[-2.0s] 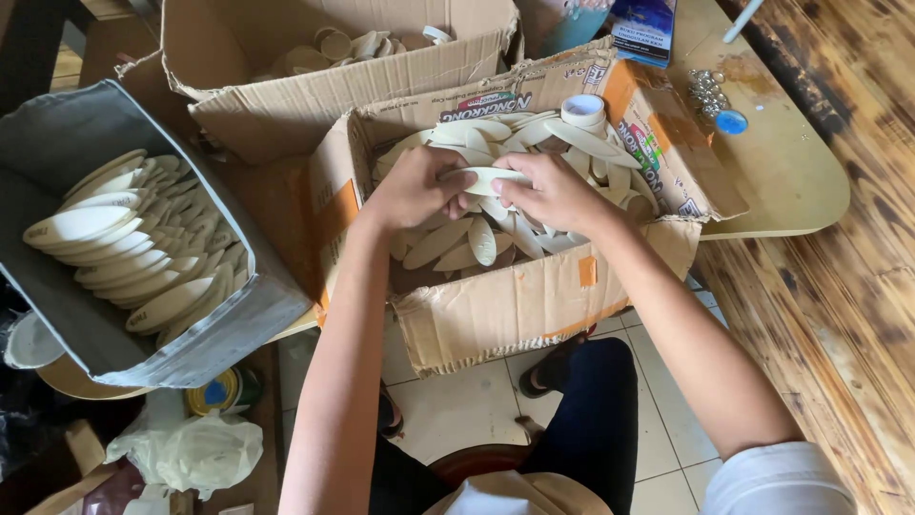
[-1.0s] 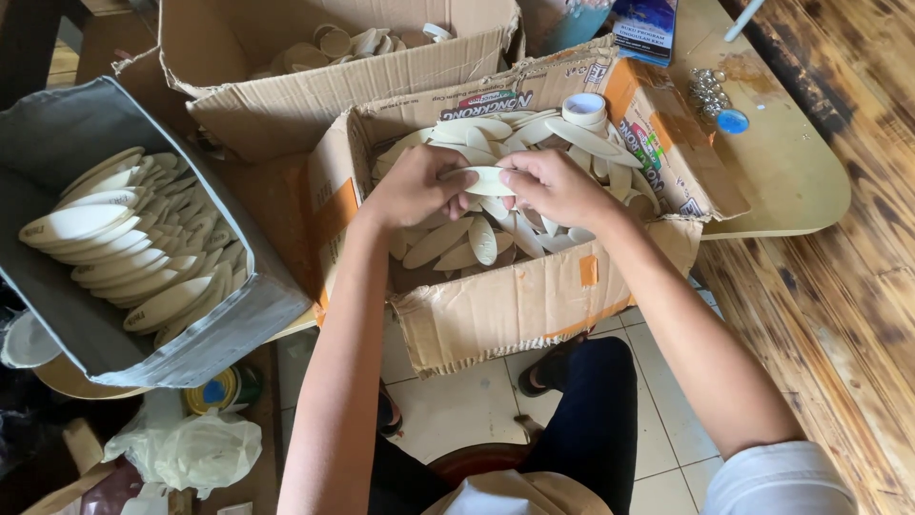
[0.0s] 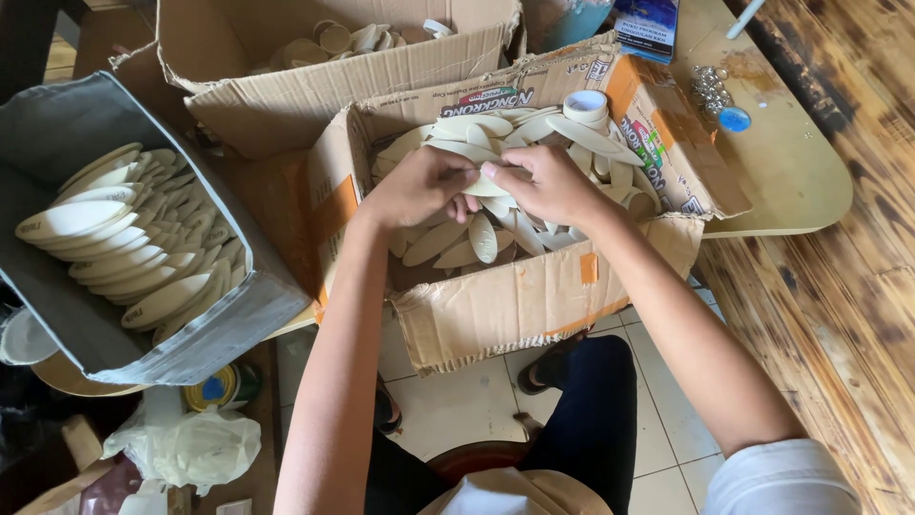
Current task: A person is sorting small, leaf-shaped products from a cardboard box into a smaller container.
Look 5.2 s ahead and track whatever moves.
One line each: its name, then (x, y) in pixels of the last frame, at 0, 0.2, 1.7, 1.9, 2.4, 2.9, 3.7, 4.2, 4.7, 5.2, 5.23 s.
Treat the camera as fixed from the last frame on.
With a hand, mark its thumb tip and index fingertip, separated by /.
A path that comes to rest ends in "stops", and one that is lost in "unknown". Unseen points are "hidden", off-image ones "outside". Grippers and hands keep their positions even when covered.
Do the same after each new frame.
pale leaf-shaped wooden piece: (485, 182) (484, 182) (486, 180) (486, 178) (474, 146) (376, 90) (53, 212) (68, 197) stops
pale leaf-shaped wooden piece: (483, 237) (483, 237) (483, 237) (483, 237) (483, 237) (483, 237) (483, 237) (483, 237) (483, 237) (501, 222) (499, 217)
left hand: (474, 181)/(487, 196) (472, 179)/(488, 195) (466, 186)/(474, 191) (463, 184)/(473, 187) (457, 166)/(461, 152) (349, 127)/(351, 106) (27, 235)/(37, 199) (31, 173)/(36, 140) (458, 158)/(461, 150) stops
right hand: (494, 169)/(505, 192) (494, 171)/(504, 193) (495, 186)/(485, 188) (501, 186)/(491, 189) (503, 180)/(492, 166) (490, 213)/(482, 211) (486, 201)/(475, 203) (477, 198)/(478, 201) (477, 233)/(521, 232) (518, 233)/(511, 224) (520, 227)/(511, 220)

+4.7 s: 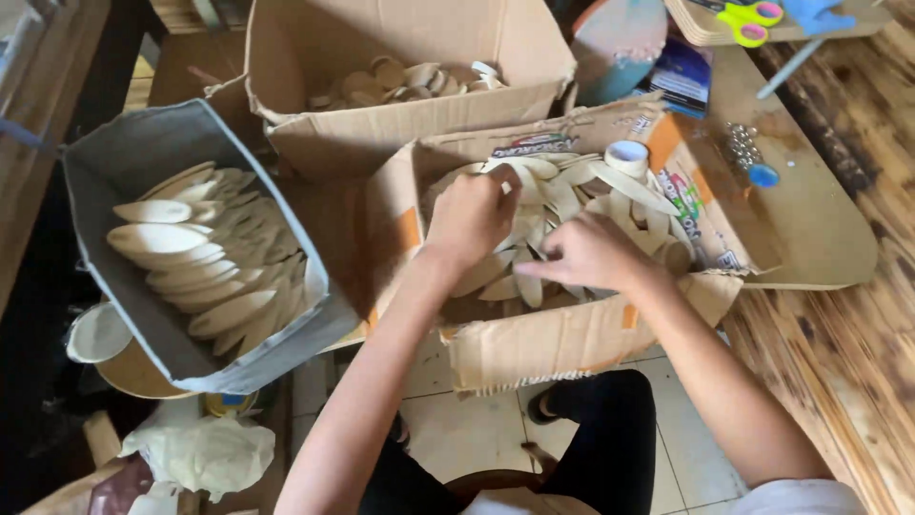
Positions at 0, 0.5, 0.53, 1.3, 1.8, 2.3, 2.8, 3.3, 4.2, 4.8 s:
pale leaf-shaped wooden piece: (528, 278) (545, 259) (544, 254) (542, 212) (546, 215) (547, 220) stops
left hand: (510, 198)/(513, 191) (508, 198)/(510, 196) (514, 197)/(516, 195) (529, 226)/(537, 219) (527, 228)/(537, 223) (525, 228)/(538, 227) (523, 231)/(536, 230) (526, 234)/(536, 231) (523, 233)/(533, 226) (528, 229)/(537, 234)
right hand: (524, 269)/(564, 271) (562, 272)/(555, 262) (566, 267)/(557, 259) (551, 209)/(540, 202) (553, 219)/(544, 216) (557, 220)/(540, 214) (558, 220)/(544, 218) (552, 238)/(543, 237) (558, 233)/(541, 225) (544, 231)/(539, 236)

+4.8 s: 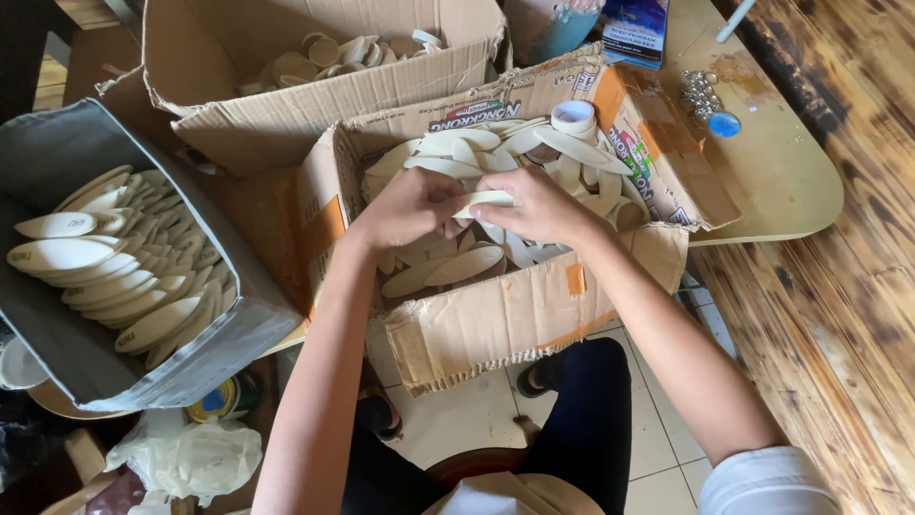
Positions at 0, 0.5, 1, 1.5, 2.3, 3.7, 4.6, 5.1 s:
pale leaf-shaped wooden piece: (480, 203) (473, 203) (481, 203) (480, 206) (478, 187) (63, 253) stops
left hand: (461, 207)/(474, 211) (458, 203)/(467, 212) (461, 209)/(472, 213) (462, 213)/(470, 209) (460, 205)/(475, 175) (462, 196)/(453, 158) (460, 192)/(461, 163) (437, 135)/(442, 127)
right hand: (480, 207)/(476, 214) (486, 206)/(486, 224) (486, 214)/(486, 222) (490, 214)/(490, 229) (490, 200)/(482, 168) (155, 241)/(120, 200) (222, 214)/(210, 208) (529, 204)/(519, 203)

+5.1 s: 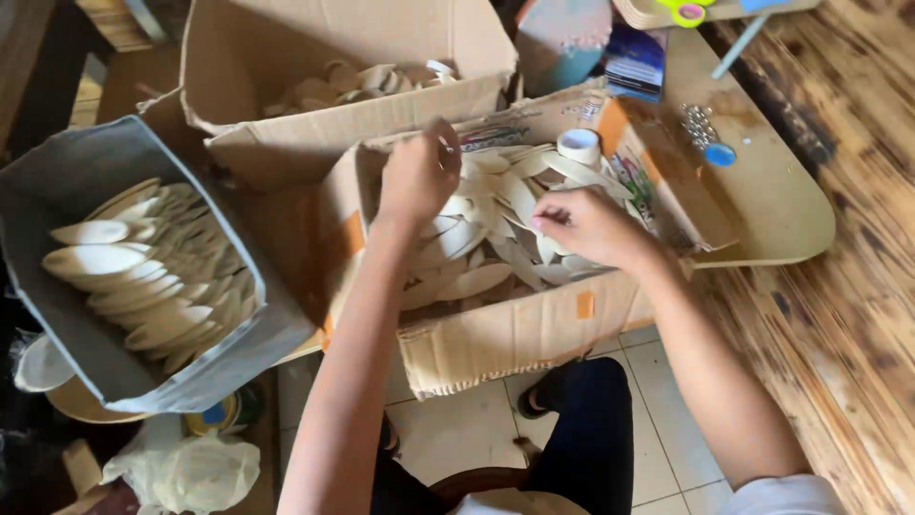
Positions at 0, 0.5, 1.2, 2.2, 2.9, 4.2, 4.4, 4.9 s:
pale leaf-shaped wooden piece: hidden hidden (500, 157) (649, 125) (655, 132) (608, 196) (609, 191) (531, 185)
small roll of tape: hidden hidden (493, 206) (502, 187) (573, 138) (581, 139) stops
pale leaf-shaped wooden piece: hidden hidden hidden hidden hidden hidden (465, 240) (451, 187)
left hand: (451, 158)/(456, 151) (440, 136)/(431, 133) (468, 150)/(464, 169) (495, 217)/(498, 173) (585, 159)/(558, 139) (449, 300)/(441, 282) (462, 250)/(463, 246) (436, 178)/(434, 152)
right hand: (537, 224)/(527, 224) (508, 283)/(514, 275) (511, 198)/(510, 206) (654, 158)/(627, 168) (650, 166)/(627, 174) (621, 218)/(622, 253) (623, 217)/(622, 248) (554, 210)/(537, 216)

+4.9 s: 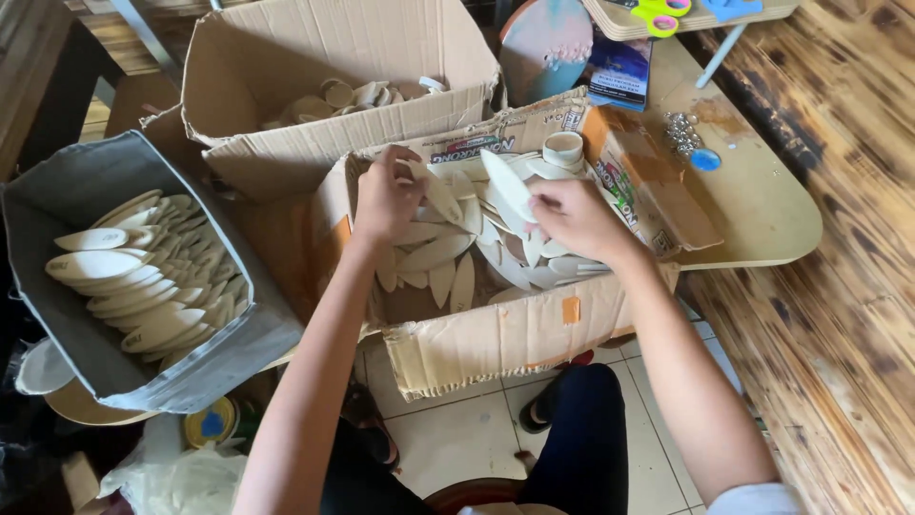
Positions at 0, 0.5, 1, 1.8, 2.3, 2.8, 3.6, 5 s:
pale leaf-shaped wooden piece: (510, 187) (461, 183) (461, 200) (458, 202) (458, 206) (458, 206) (461, 204) (465, 201)
pale leaf-shaped wooden piece: (436, 192) (462, 213) hidden hidden hidden hidden hidden hidden
left hand: (422, 183)/(419, 159) (420, 152)/(443, 174) (442, 200)/(449, 196) stops
right hand: (533, 211)/(518, 218) (485, 199)/(477, 174) (480, 197)/(470, 193) (469, 197)/(471, 208) (465, 198)/(478, 214) (465, 198)/(475, 216) (464, 211)/(471, 221) (481, 209)/(465, 191)

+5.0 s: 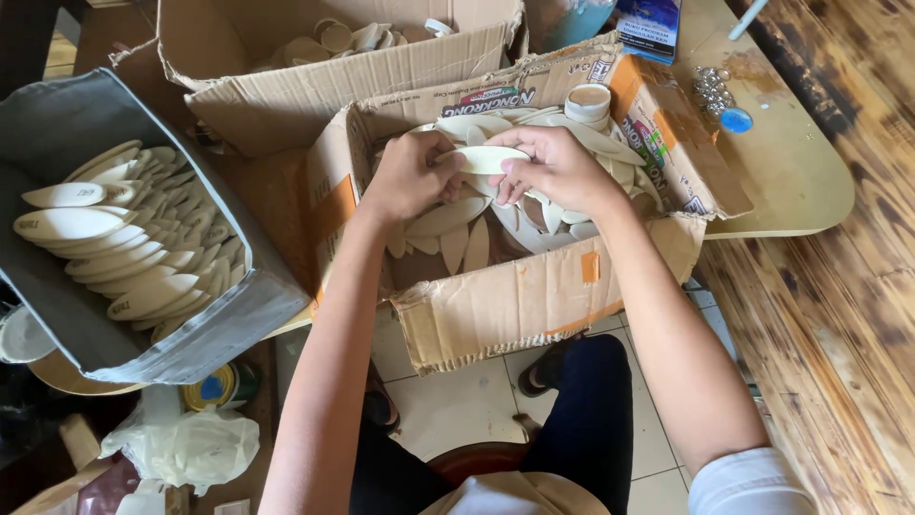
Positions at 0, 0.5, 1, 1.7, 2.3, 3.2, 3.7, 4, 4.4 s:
pale leaf-shaped wooden piece: (483, 160) (482, 161) (483, 163) (480, 176) (490, 165) (187, 157) (66, 203) (69, 216) (69, 216)
left hand: (458, 161)/(462, 162) (457, 162)/(463, 164) (462, 161)/(465, 167) (464, 179)/(458, 181) (459, 176)/(450, 169) (455, 180)/(460, 184) (440, 184)/(449, 188) (468, 168)/(479, 173) (436, 178)/(442, 177)
right hand: (501, 169)/(483, 148) (504, 172)/(486, 163) (499, 168)/(483, 166) (496, 177)/(487, 182) (500, 170)/(485, 153) (200, 167)/(180, 143) (79, 217)/(95, 202) (124, 114)/(110, 99) (478, 203)/(468, 189)

